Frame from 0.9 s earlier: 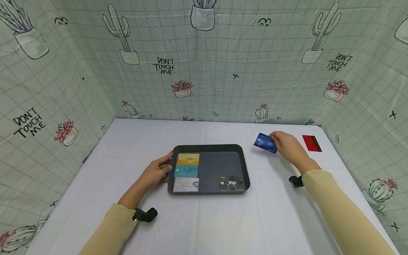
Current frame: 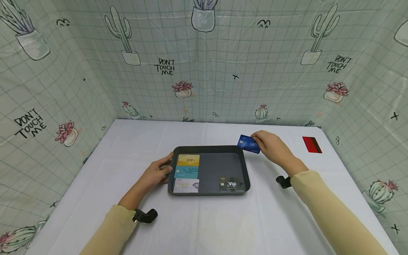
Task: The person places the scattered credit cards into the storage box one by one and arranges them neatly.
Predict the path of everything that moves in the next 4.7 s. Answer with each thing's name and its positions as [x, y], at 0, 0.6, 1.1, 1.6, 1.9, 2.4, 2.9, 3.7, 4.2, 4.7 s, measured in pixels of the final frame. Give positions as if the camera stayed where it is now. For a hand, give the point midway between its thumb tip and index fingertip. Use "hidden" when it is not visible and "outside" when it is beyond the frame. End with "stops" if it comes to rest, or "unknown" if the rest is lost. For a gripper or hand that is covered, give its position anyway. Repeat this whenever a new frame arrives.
blue VIP card: [249, 145] [237, 149] [233, 153] [232, 157] [232, 158] [232, 161] [230, 163] [231, 168] stops
right hand: [253, 138] [240, 143] [235, 148] [235, 151] [234, 152] [234, 154] [233, 157] [231, 160] [234, 158] [241, 153]

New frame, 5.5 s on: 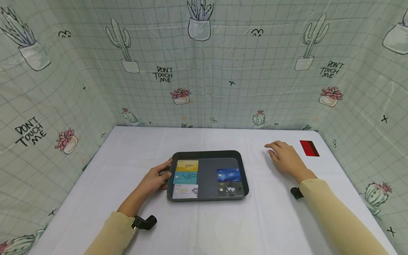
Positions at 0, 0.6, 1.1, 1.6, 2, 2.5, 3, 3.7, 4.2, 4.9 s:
red VIP card: [309, 148] [309, 148] [308, 146] [303, 150] [300, 154] [299, 161] [300, 164] [295, 166] [290, 154] [286, 156]
right hand: [267, 148] [289, 149] [301, 151] [302, 156] [300, 157] [298, 160] [297, 161] [291, 163] [286, 156] [289, 154]

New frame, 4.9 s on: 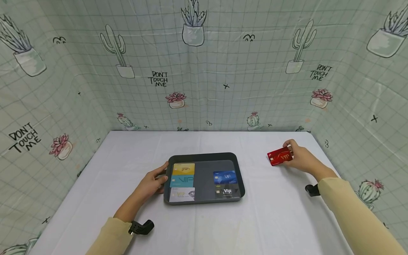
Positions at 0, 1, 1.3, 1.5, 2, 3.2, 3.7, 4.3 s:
red VIP card: [280, 156] [274, 158] [266, 154] [259, 153] [245, 152] [226, 164] [223, 166] [223, 165]
right hand: [283, 154] [277, 159] [271, 155] [265, 154] [250, 154] [230, 163] [227, 165] [227, 165]

